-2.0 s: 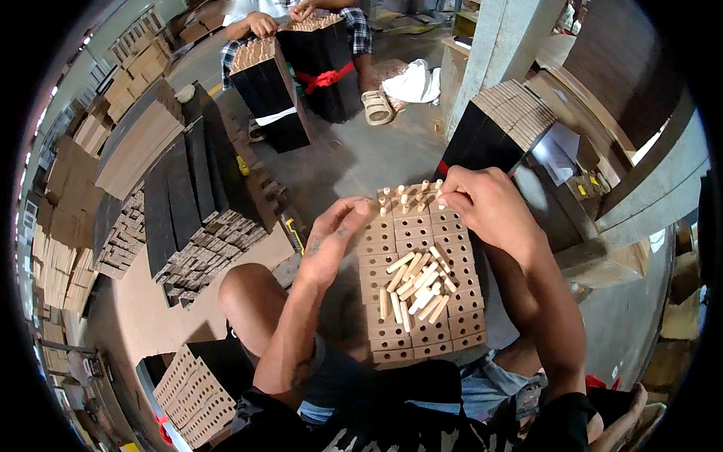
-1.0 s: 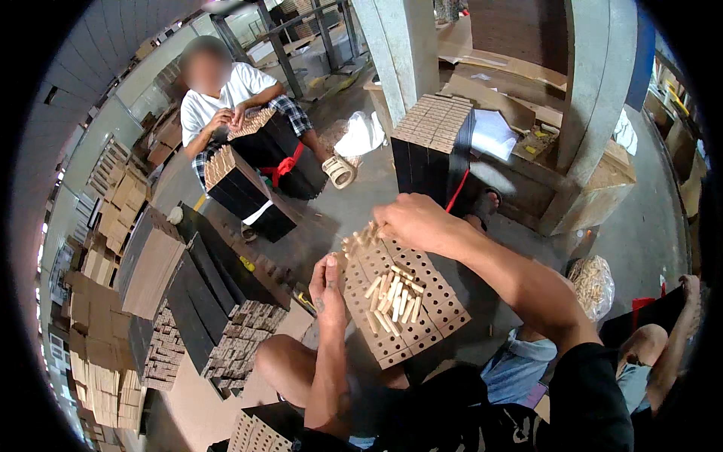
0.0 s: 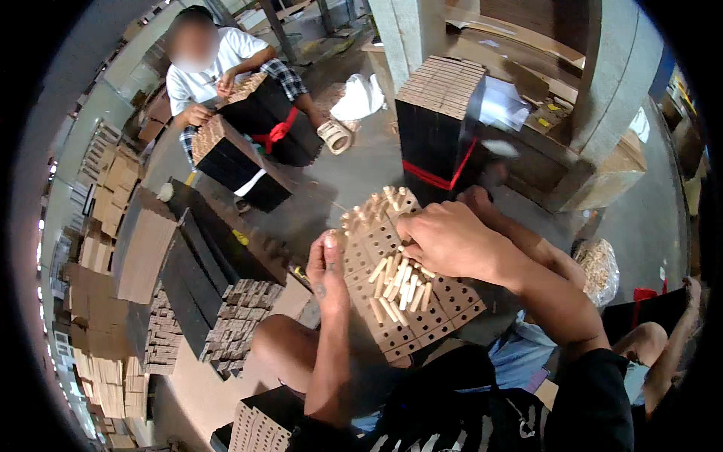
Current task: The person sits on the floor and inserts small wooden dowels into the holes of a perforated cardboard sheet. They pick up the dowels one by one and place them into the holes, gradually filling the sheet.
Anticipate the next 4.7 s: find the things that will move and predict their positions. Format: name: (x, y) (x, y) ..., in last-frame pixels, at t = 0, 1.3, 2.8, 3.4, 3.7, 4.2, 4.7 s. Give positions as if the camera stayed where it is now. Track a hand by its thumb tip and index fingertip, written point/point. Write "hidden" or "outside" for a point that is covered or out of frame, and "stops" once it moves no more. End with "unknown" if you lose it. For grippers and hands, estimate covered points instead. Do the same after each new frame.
left hand: (328, 240)/(337, 236) (332, 238)/(339, 234) (313, 243)/(340, 233) (321, 236)/(349, 232) stops
right hand: (407, 247)/(413, 239) (425, 240)/(411, 221) (354, 259)/(344, 256) (356, 243)/(360, 241) (350, 246)/(355, 240) (354, 248)/(357, 242) (360, 239)/(352, 233)

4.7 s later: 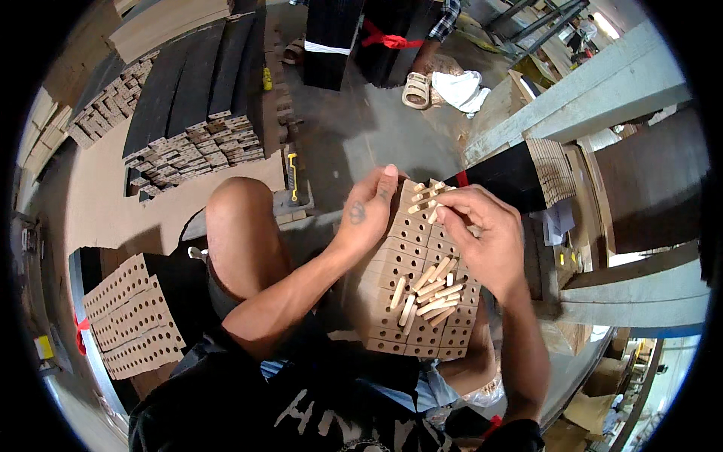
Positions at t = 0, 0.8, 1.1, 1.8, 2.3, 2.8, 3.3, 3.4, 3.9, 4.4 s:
small wooden dowel: hidden hidden (436, 268) (436, 268) (436, 268) (426, 273) (472, 222) (462, 223) hidden hidden
small wooden dowel: hidden hidden (444, 272) (444, 272) (444, 272) (444, 272) (444, 272) (444, 272) (444, 272) (487, 221)
right hand: (441, 216)/(441, 204) (432, 292)/(414, 276) (455, 220)/(453, 201) (456, 233)/(457, 224) (456, 254)/(448, 223) (448, 277)/(429, 265) (473, 223)/(477, 209) (464, 226)/(470, 216) (465, 269)/(455, 248) (486, 229)/(491, 211)

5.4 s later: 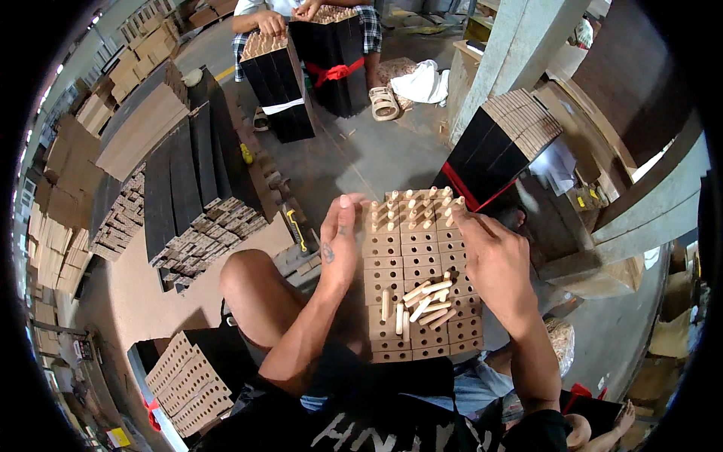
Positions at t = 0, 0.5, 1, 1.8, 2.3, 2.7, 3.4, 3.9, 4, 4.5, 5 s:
small wooden dowel: hidden hidden hidden hidden (485, 209) (471, 222) (466, 225) (465, 224) (467, 224) (465, 223) (460, 213)
left hand: (343, 197)/(363, 200) (338, 198)/(362, 199) (344, 198)/(366, 203) (351, 201)/(369, 203) (353, 203)/(369, 201) (359, 202)/(370, 205) (359, 204)/(371, 209) (363, 208)/(372, 208) (365, 208)/(372, 208) (360, 217)/(369, 209) (358, 209)/(366, 202)
right hand: (469, 243)/(457, 217) (459, 271)/(456, 238) (448, 280)/(445, 262) (416, 286)/(397, 278) (482, 222)/(485, 197) (469, 224)/(473, 209) (466, 227)/(469, 211) (465, 226)/(469, 211) (467, 224)/(471, 210) (466, 223)/(469, 210) (460, 215)/(463, 201)

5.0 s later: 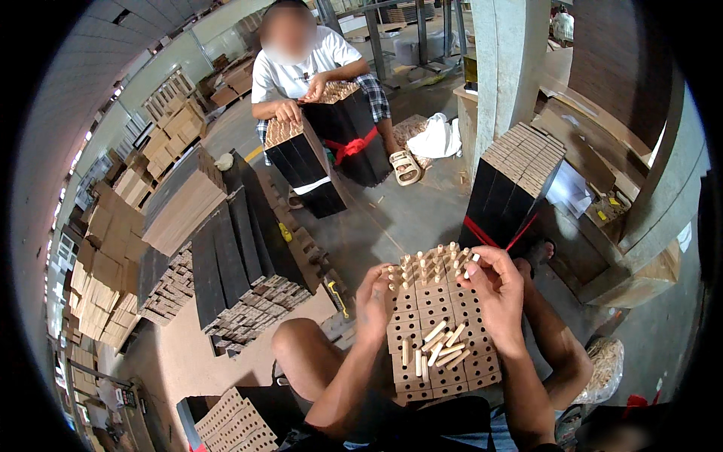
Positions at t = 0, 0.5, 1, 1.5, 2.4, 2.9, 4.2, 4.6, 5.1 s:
small wooden dowel: hidden hidden hidden hidden (473, 313) (404, 226) (399, 296) hidden hidden
small wooden dowel: hidden hidden hidden hidden hidden (384, 324) hidden hidden (431, 286)
left hand: (383, 276)/(391, 268) (371, 246)/(384, 253) (370, 217)/(383, 223) (372, 212)/(385, 217) (299, 309)/(324, 290) (329, 269)/(342, 262) (361, 260)/(389, 257) (364, 260)/(392, 256) (369, 258)/(397, 255)
right hand: (471, 267)/(472, 253) (483, 267)/(489, 250) (476, 268)/(479, 259) (484, 292)/(474, 266) (482, 324)/(470, 308) (434, 226)/(421, 195) (417, 308)/(410, 295) (449, 346)/(437, 331) (430, 291)/(428, 276)

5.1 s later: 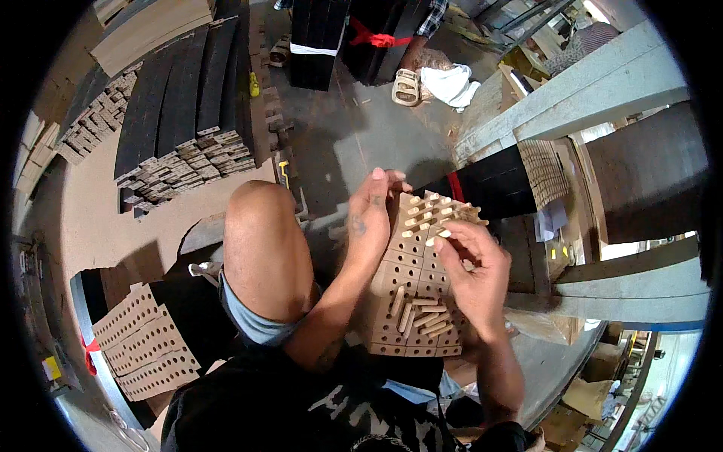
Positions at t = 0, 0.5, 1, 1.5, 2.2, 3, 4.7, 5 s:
small wooden dowel: (438, 237) (420, 235) hidden hidden hidden hidden hidden hidden
small wooden dowel: hidden hidden (424, 274) (444, 241) (440, 244) hidden hidden hidden
left hand: (378, 169)/(402, 180) (376, 169)/(401, 179) (370, 167)/(396, 177) (369, 170)/(393, 181) (371, 171)/(394, 180) (370, 174)/(393, 184) stops
right hand: (439, 243)/(445, 228) (434, 259)/(425, 236) (434, 285)/(429, 262) (450, 247)/(457, 236) (445, 261)/(444, 247) (388, 309)/(394, 280) (432, 299)/(429, 273) (478, 267)/(485, 251)

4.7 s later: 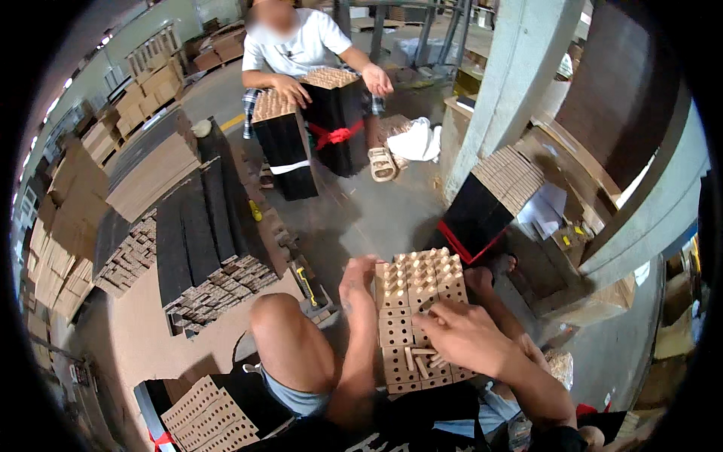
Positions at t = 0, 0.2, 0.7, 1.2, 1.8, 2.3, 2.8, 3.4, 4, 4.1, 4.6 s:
small wooden dowel: (424, 351) (424, 351) (424, 351) (424, 351) (424, 351) (424, 351) (425, 350) (472, 279) (464, 282) stops
right hand: (437, 335)/(424, 315) (465, 294)/(465, 279) (461, 282)/(465, 271) (461, 292)/(458, 284) (473, 305)/(458, 280) (468, 305)/(457, 284) (444, 354)/(426, 324) (474, 281)/(478, 269) (473, 285)/(473, 276) (473, 289)/(470, 278) (466, 333)/(448, 316)

